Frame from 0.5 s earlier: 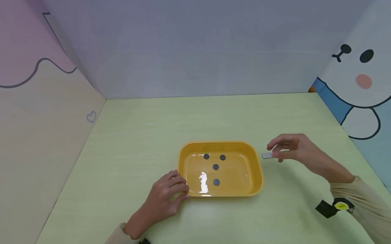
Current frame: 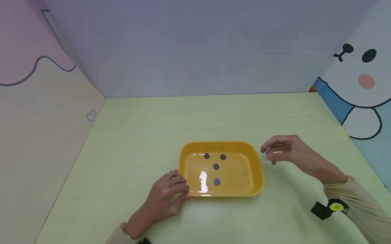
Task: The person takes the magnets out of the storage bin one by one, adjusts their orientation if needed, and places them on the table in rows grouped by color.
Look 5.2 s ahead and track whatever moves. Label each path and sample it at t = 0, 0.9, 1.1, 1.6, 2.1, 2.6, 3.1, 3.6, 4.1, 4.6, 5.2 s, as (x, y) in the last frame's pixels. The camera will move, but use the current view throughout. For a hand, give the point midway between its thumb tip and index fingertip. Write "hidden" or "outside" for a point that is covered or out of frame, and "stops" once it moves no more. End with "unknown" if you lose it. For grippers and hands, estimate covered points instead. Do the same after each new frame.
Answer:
right hand: (264, 152) (250, 156) (247, 158) (239, 162) (233, 166) (226, 171) (222, 177) (218, 180) (215, 181) (214, 183) (214, 185)

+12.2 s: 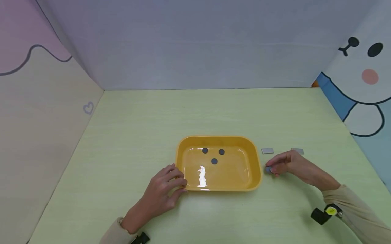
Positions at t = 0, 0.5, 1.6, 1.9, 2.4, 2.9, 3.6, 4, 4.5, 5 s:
right hand: (269, 168) (269, 169) (267, 170) (268, 170) (268, 169) (267, 168) (269, 164) (270, 161) (268, 158) (261, 154)

